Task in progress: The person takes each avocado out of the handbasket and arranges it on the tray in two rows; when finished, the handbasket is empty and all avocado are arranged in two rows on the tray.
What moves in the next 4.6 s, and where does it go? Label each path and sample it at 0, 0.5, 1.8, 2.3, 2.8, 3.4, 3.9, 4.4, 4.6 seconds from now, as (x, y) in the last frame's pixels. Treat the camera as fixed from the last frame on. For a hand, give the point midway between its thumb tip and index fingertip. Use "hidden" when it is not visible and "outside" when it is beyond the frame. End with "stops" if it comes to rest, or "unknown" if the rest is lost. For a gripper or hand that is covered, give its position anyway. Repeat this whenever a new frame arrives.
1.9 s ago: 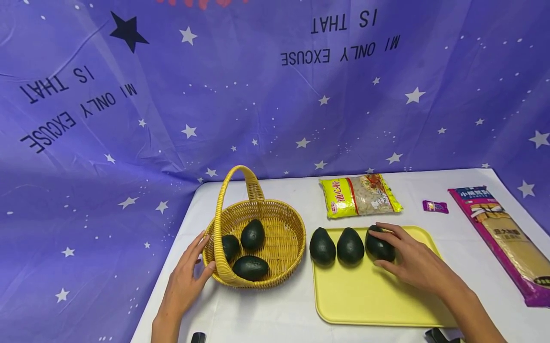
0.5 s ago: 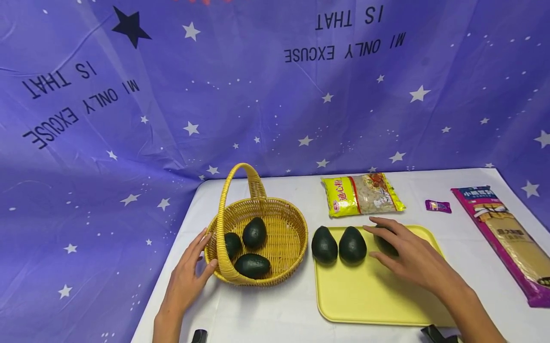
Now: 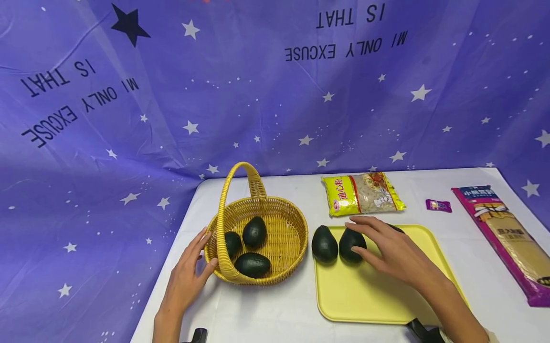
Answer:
right hand: (349, 240) (335, 236) (297, 250) (284, 254) (272, 257) (256, 264) (249, 267) (244, 268) (244, 268)

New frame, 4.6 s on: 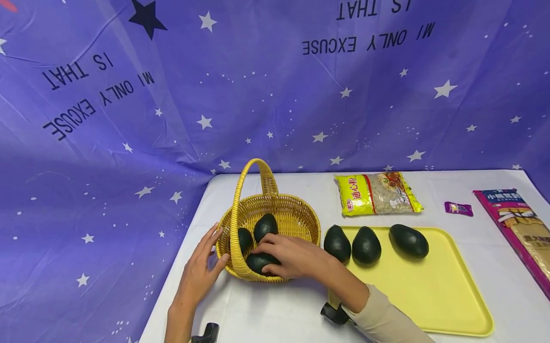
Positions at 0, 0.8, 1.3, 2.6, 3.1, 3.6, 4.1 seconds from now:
long dark green avocado: (264, 264) (262, 263) (263, 262) (279, 247) (294, 239) (306, 234) (320, 232)
right hand: (255, 265) (250, 265) (251, 265) (271, 249) (286, 240) (299, 234) (311, 233)

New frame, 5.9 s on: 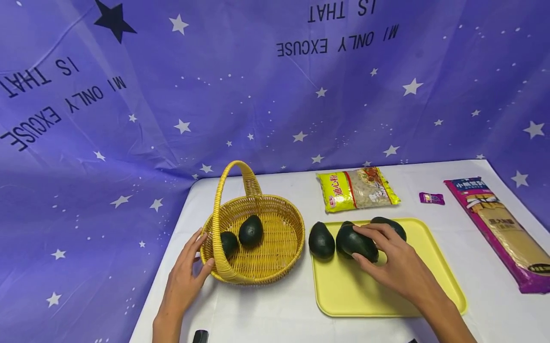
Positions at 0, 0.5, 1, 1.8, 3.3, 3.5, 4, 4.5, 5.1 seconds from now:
long dark green avocado: (358, 244) (383, 251) (405, 261) (439, 276) stops
right hand: (355, 245) (380, 251) (402, 261) (437, 276) (437, 271) (427, 266) (396, 251) (369, 246) (338, 239)

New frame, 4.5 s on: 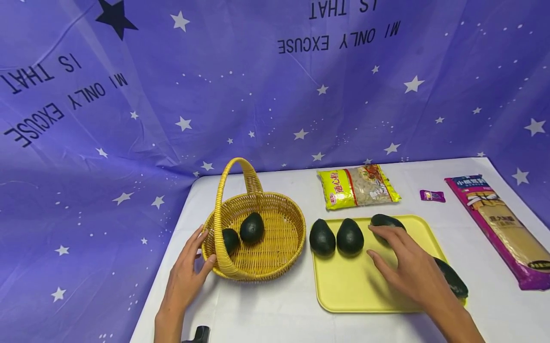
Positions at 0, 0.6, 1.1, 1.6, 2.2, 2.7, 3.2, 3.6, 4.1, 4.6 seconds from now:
right hand: (369, 243) (339, 236) (317, 232) (295, 231) (279, 230) (270, 227) (262, 226) (251, 228) (246, 229) (243, 233)

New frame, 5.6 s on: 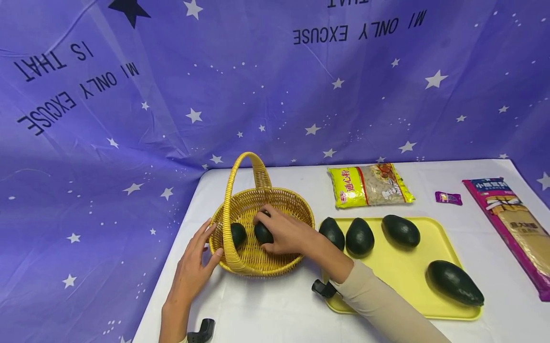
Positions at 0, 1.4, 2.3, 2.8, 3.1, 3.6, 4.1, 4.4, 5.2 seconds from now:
dark green pear-shaped avocado: (266, 232) (295, 229) (316, 236) (326, 241) (333, 246) (345, 254) (357, 263) (362, 267) (380, 275)
right hand: (256, 237) (283, 234) (302, 239) (313, 245) (321, 250) (334, 258) (347, 267) (352, 272) (368, 281)

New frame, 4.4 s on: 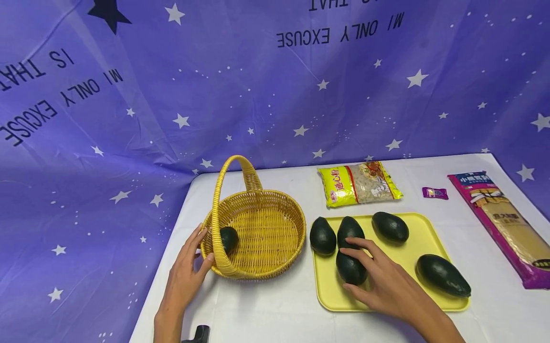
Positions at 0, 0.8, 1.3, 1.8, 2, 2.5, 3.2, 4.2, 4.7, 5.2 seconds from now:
dark green pear-shaped avocado: (352, 265) (369, 272) (379, 274) (381, 273) stops
right hand: (342, 270) (359, 278) (368, 282) (369, 283) (368, 282) (367, 279) (349, 269) (315, 267) (301, 267) (293, 266)

